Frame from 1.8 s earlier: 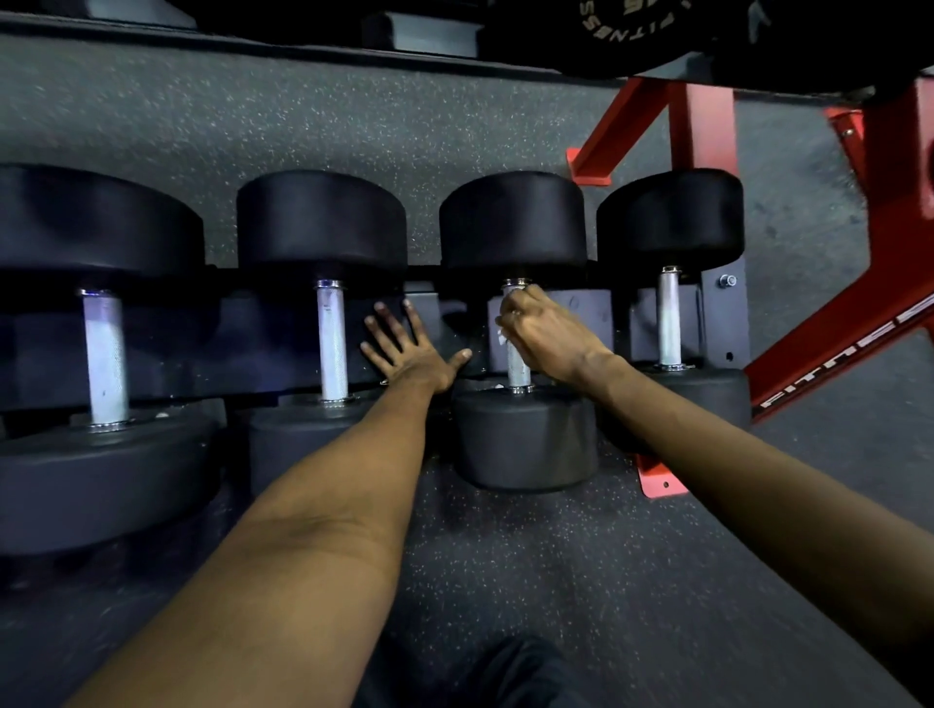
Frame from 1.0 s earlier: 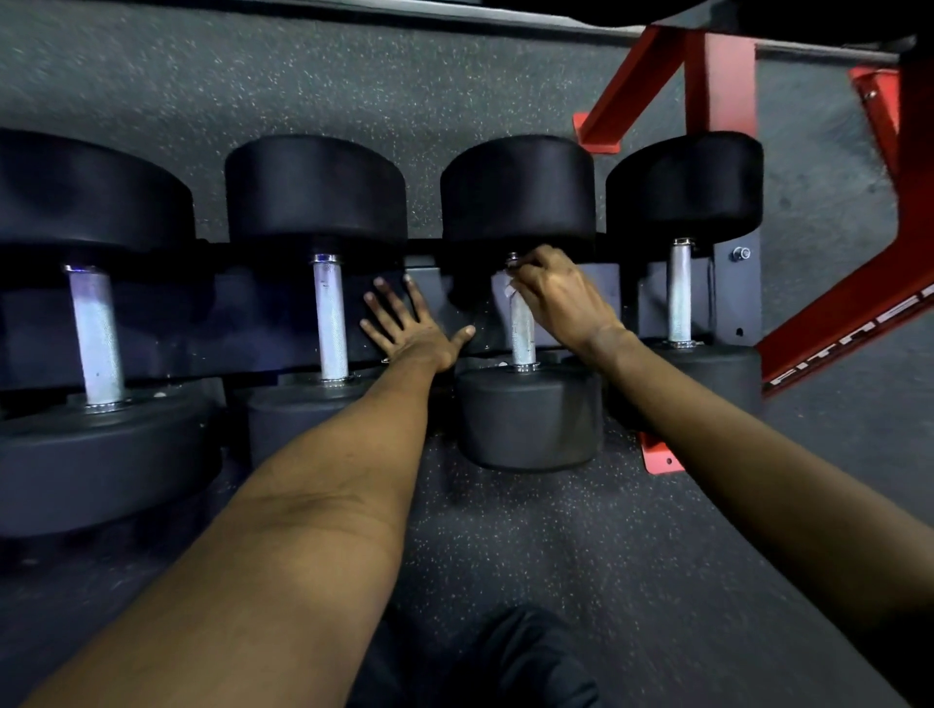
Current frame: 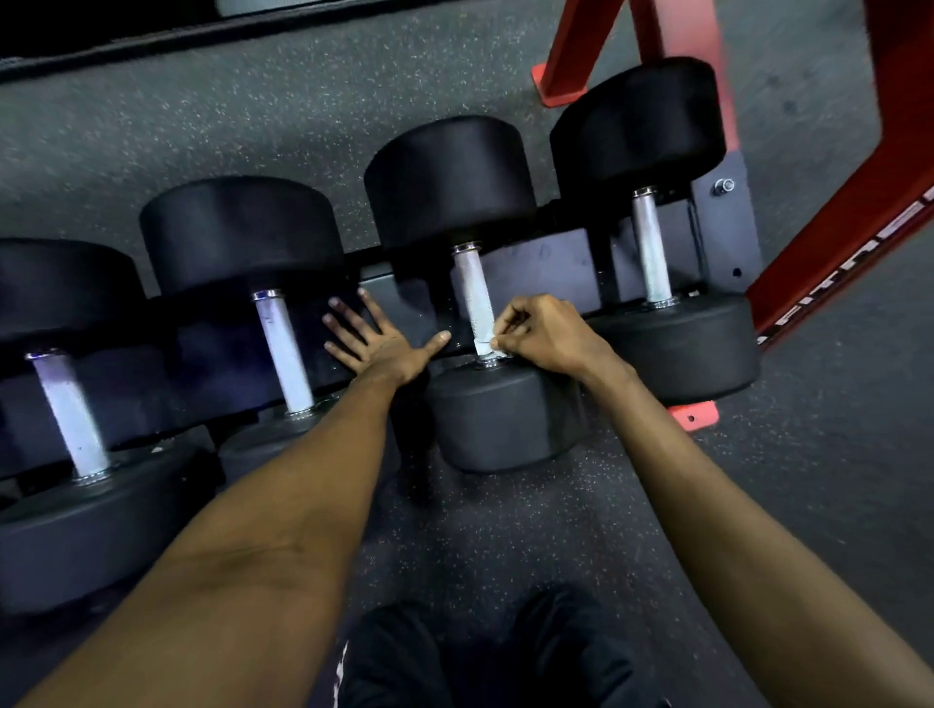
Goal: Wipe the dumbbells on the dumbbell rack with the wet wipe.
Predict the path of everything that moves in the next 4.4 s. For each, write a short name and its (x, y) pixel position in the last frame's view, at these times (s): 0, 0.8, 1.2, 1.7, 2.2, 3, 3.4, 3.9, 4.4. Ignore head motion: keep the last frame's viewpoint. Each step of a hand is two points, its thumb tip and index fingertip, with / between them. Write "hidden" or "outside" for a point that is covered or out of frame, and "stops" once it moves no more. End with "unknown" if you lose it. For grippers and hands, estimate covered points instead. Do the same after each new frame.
small white wet wipe: (489, 346) (487, 293) (481, 260) (467, 264) (480, 306) (495, 312) (493, 304) (341, 362) (282, 402)
left hand: (456, 330)/(360, 298) (457, 330)/(360, 297) (455, 331)/(358, 297) (455, 332)/(358, 298) (455, 333)/(358, 297) (453, 332)/(356, 293) (411, 342)/(371, 318) (292, 413)/(275, 410) (225, 442)/(227, 433)
right hand: (494, 346)/(502, 338) (487, 290)/(489, 288) (483, 260)/(483, 259) (473, 267)/(469, 258) (493, 311)/(489, 294) (507, 321)/(501, 308) (506, 314)/(498, 304) (350, 361)/(339, 356) (288, 397)/(279, 397)

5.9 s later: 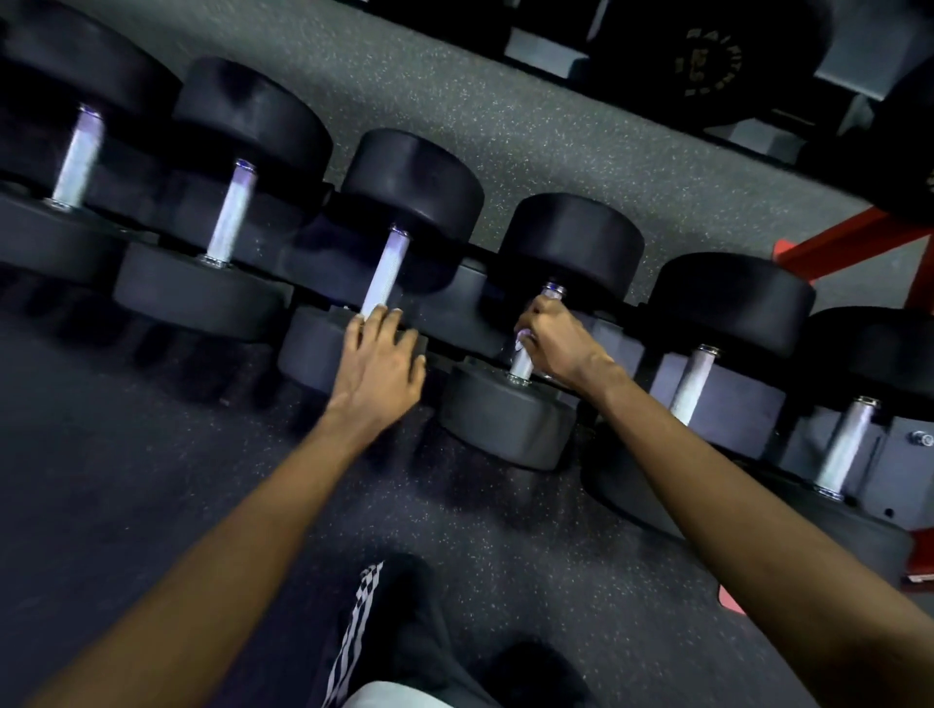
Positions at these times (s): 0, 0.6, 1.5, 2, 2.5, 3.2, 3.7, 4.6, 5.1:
small white wet wipe: (521, 340) (517, 352) (532, 310) (518, 345) (517, 357) (536, 356) (543, 351) (541, 350) (556, 312)
left hand: (415, 361)/(402, 341) (398, 350)/(386, 345) (396, 349)/(385, 342) (409, 347)/(399, 329) (410, 349)/(413, 311) (412, 350)/(416, 311) (445, 355)/(436, 309) (531, 413)/(511, 370) (532, 411)/(513, 372)
right hand: (521, 342)/(523, 352) (532, 344)/(531, 346) (546, 319)/(534, 316) (534, 349)/(533, 345) (527, 363)/(529, 358) (543, 358)/(548, 356) (551, 353)/(552, 351) (546, 343)/(550, 343) (552, 323)/(559, 312)

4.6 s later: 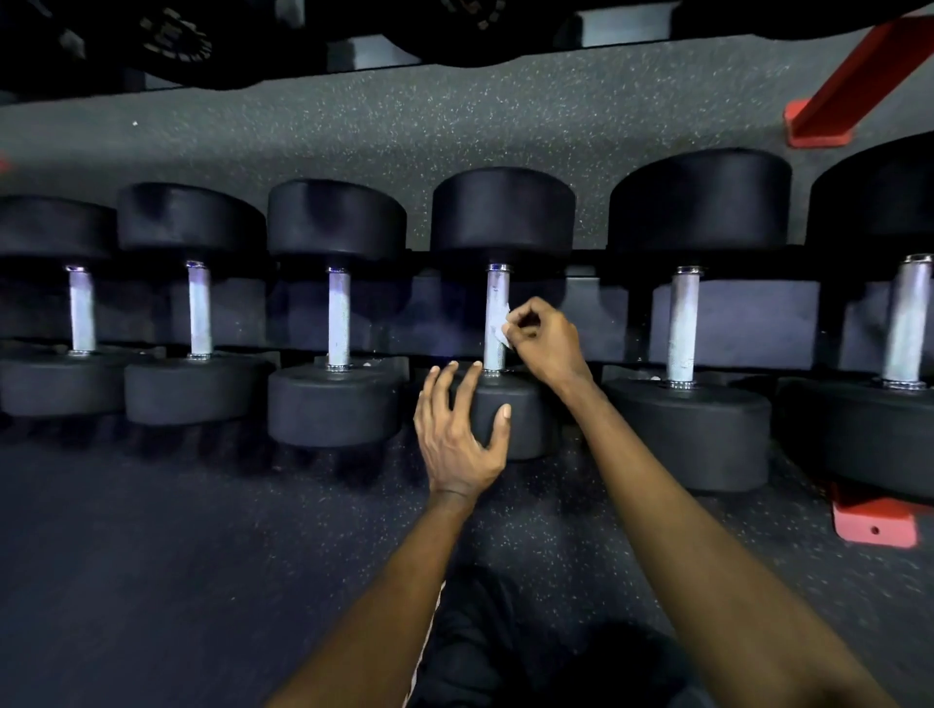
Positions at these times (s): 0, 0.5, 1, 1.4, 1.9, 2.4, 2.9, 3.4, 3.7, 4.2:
small white wet wipe: (505, 334) (512, 290) (508, 306) (508, 313) (507, 354) (507, 354) (499, 350) (510, 323) (388, 324) (332, 352)
left hand: (501, 404)/(473, 367) (501, 402)/(475, 368) (499, 404)/(475, 371) (497, 404)/(474, 371) (497, 403)/(473, 372) (496, 401)/(473, 375) (493, 403)/(474, 375) (455, 401)/(435, 361) (336, 398)/(284, 373) (332, 400)/(280, 370)
right hand: (508, 325)/(511, 324) (513, 301)/(513, 289) (508, 314)/(509, 304) (510, 321)/(511, 311) (507, 353)/(511, 347) (509, 356)/(511, 351) (508, 357)/(500, 346) (524, 312)/(517, 308) (406, 323)/(390, 319) (334, 355)/(330, 349)

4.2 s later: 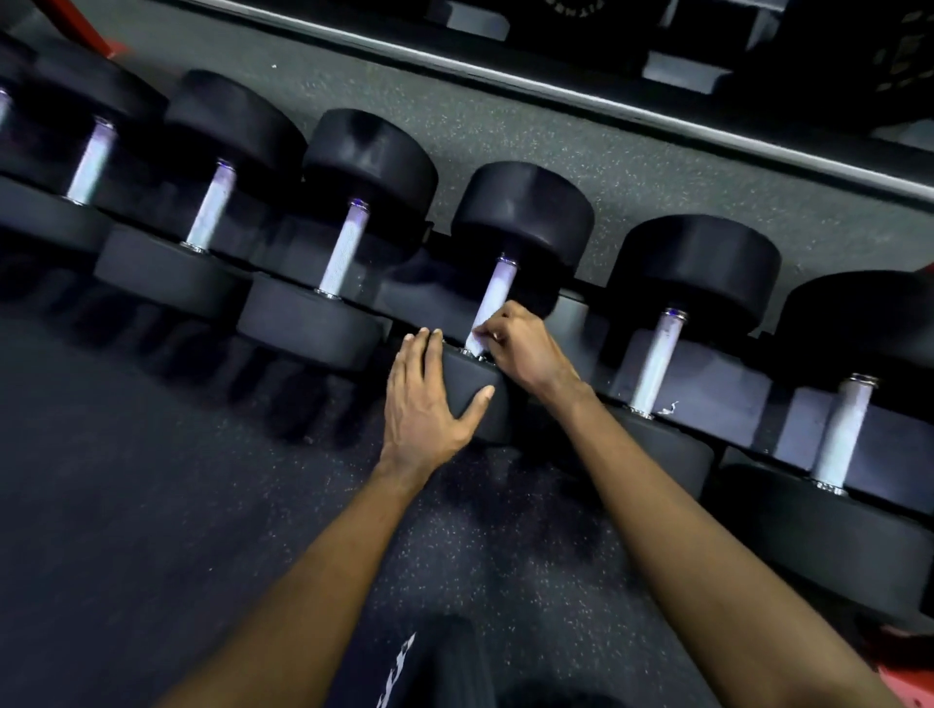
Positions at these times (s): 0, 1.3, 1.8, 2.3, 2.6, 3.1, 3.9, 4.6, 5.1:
small white wet wipe: (480, 339) (490, 345) (489, 339) (472, 328) (474, 319) (483, 305) (477, 313) (477, 338) (495, 333)
left hand: (483, 387)/(430, 338) (453, 341)/(419, 331) (433, 347)/(410, 331) (432, 351)/(411, 335) (432, 353)/(412, 337) (433, 354)/(414, 338) (434, 353)/(416, 337) (439, 347)/(418, 335) (441, 343)/(420, 336)
right hand: (483, 343)/(478, 336) (491, 353)/(490, 338) (488, 333)/(488, 326) (483, 333)/(476, 322) (471, 317)/(479, 322) (491, 299)/(489, 294) (483, 320)/(480, 312) (485, 345)/(480, 336) (494, 328)/(495, 323)

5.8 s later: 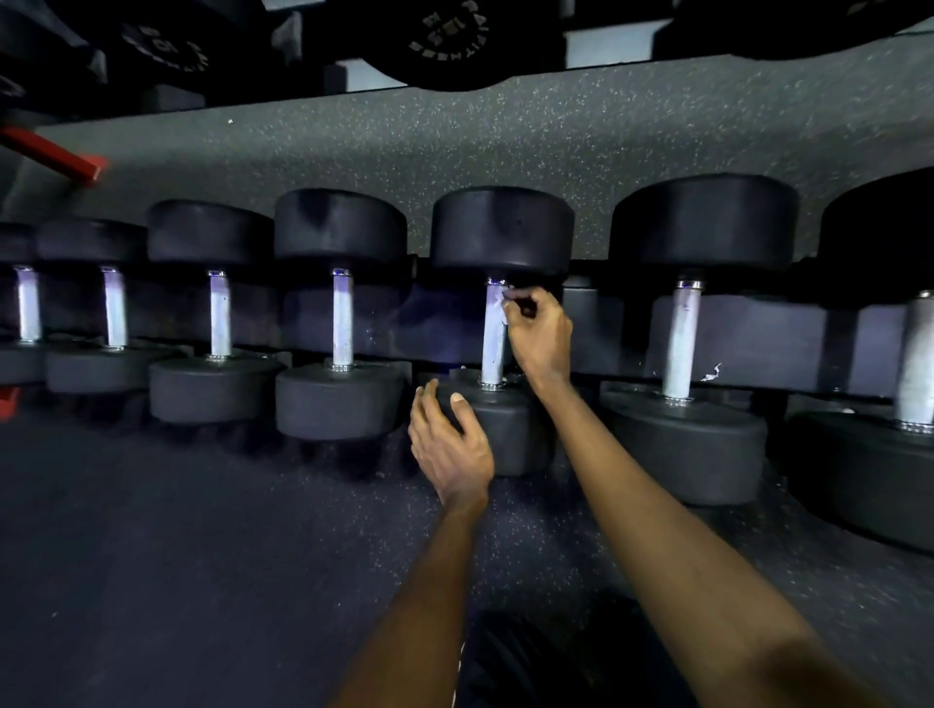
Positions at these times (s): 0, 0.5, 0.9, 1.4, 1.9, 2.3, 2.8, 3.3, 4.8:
small white wet wipe: (505, 302) (509, 306) (506, 309) (497, 328) (506, 362) (503, 371) (505, 367) (465, 339) (330, 357)
left hand: (453, 397)/(434, 386) (454, 396)/(433, 385) (455, 396)/(434, 384) (453, 398)/(434, 385) (454, 397)/(435, 386) (454, 398)/(434, 386) (454, 397)/(435, 386) (386, 400)/(354, 382) (302, 377)/(293, 370)
right hand: (513, 303)/(511, 298) (506, 312)/(493, 303) (512, 317)/(499, 303) (506, 335)/(491, 326) (507, 365)/(501, 355) (506, 365)/(506, 361) (513, 370)/(505, 361) (472, 334)/(468, 332) (340, 357)/(337, 351)

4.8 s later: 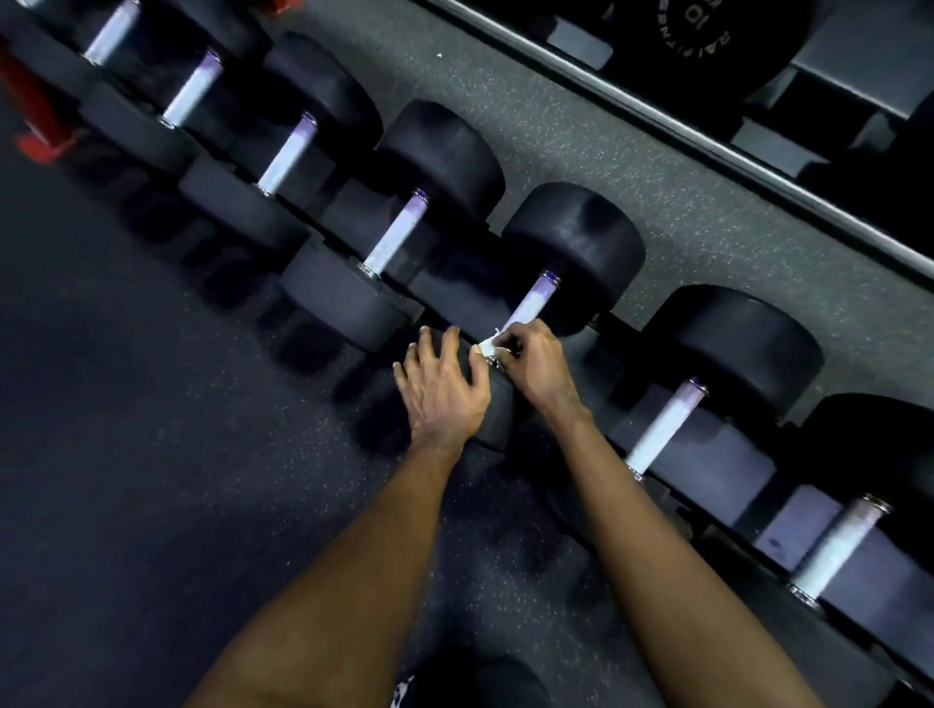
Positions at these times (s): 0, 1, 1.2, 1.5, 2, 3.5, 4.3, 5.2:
small white wet wipe: (490, 346) (510, 353) (496, 339) (492, 341) (503, 324) (500, 331) (501, 342) (541, 312)
left hand: (474, 355)/(452, 336) (468, 349)/(453, 332) (454, 349)/(441, 325) (456, 351)/(433, 329) (456, 351)/(435, 330) (457, 353)/(436, 329) stops
right hand: (502, 353)/(500, 344) (514, 351)/(517, 345) (506, 343)/(509, 338) (503, 340)/(502, 343) (511, 340)/(502, 334) (514, 334)/(506, 327) (509, 352)/(507, 344) (545, 309)/(546, 303)

